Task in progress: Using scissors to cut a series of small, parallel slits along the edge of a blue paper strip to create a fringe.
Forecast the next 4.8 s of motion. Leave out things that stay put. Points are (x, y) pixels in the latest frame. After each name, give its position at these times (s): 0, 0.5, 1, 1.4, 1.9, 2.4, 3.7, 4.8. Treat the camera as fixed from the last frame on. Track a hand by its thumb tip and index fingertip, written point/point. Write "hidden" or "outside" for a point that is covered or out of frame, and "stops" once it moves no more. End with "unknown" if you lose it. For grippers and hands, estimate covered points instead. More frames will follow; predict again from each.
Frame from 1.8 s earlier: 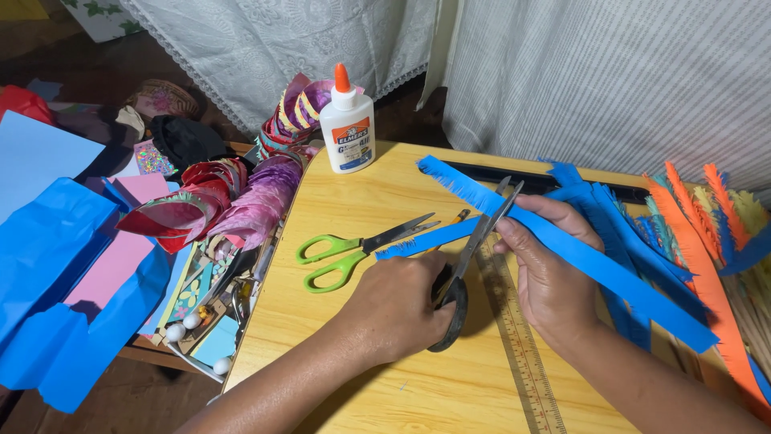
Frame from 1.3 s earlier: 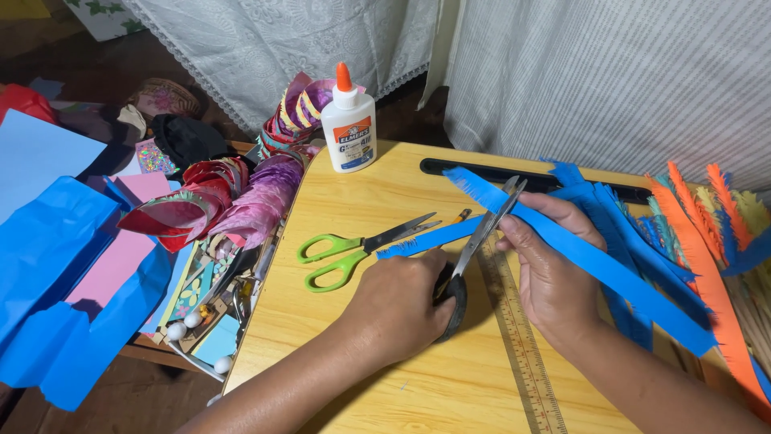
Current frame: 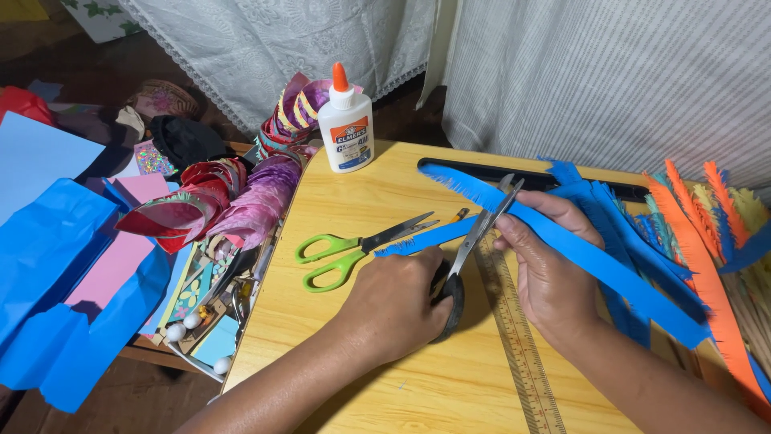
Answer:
blue fringed paper strip: (570, 246) (568, 248) (568, 247) (570, 248) (589, 231) (579, 223) (572, 227) (572, 218)
left hand: (444, 294)/(435, 283) (446, 301)/(436, 295) (443, 298)/(434, 295) (441, 297)/(434, 288) (449, 309)/(436, 276) stops
right hand: (502, 222)/(516, 198) (502, 224)/(515, 199) (501, 223)/(514, 199) (500, 224)/(514, 198) (525, 214)/(527, 207) (533, 214)/(532, 205) (533, 213)/(529, 208) (541, 210)/(541, 198)

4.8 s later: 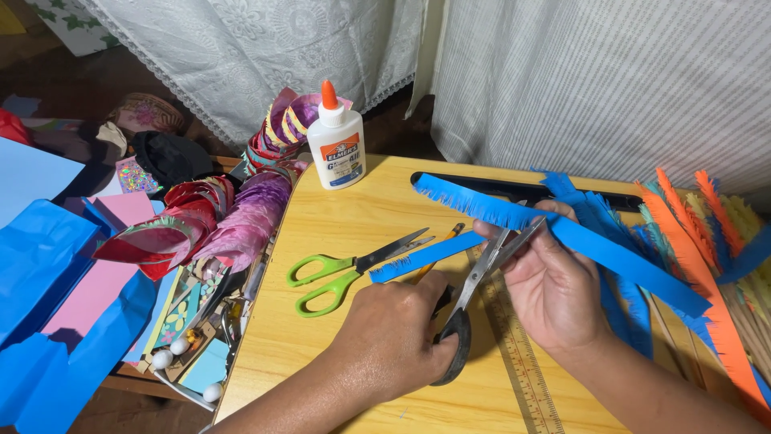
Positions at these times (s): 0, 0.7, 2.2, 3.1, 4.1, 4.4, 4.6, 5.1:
black-handled scissors: (470, 285) (477, 294) (471, 288) (470, 286) (456, 273) (452, 268) (457, 271) (468, 284)
blue fringed paper strip: (571, 235) (562, 213) (562, 224) (540, 227) (542, 227) (551, 228) (570, 237) (578, 246)
left hand: (446, 331)/(438, 311) (451, 341)/(442, 330) (448, 336)/(438, 318) (450, 332)/(440, 315) (444, 320)/(437, 314) (446, 306)/(435, 305) (446, 316)/(438, 305) (448, 329)/(437, 316)
right hand: (539, 226)/(538, 214) (547, 211)/(558, 221) (538, 217)/(548, 216) (526, 228)/(537, 222) (577, 218)/(537, 209) (537, 227)/(540, 206) (529, 228)/(540, 211) (526, 232)/(534, 214)

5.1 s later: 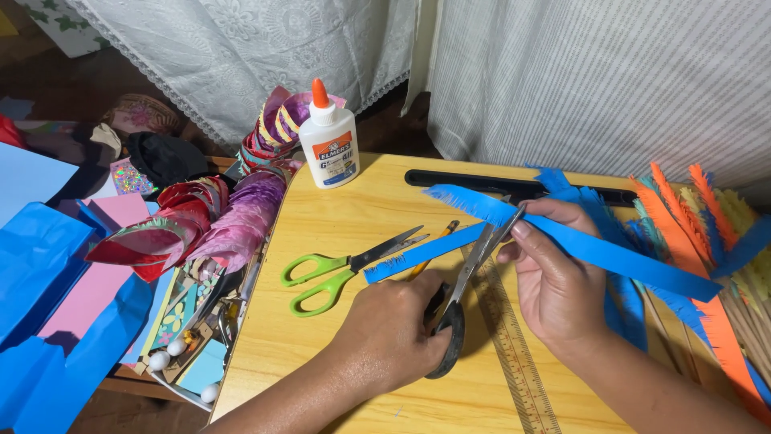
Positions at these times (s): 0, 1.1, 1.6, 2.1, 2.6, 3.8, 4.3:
blue fringed paper strip: (571, 241) (571, 257) stops
right hand: (520, 229)/(528, 210) (504, 236)/(512, 220) stops

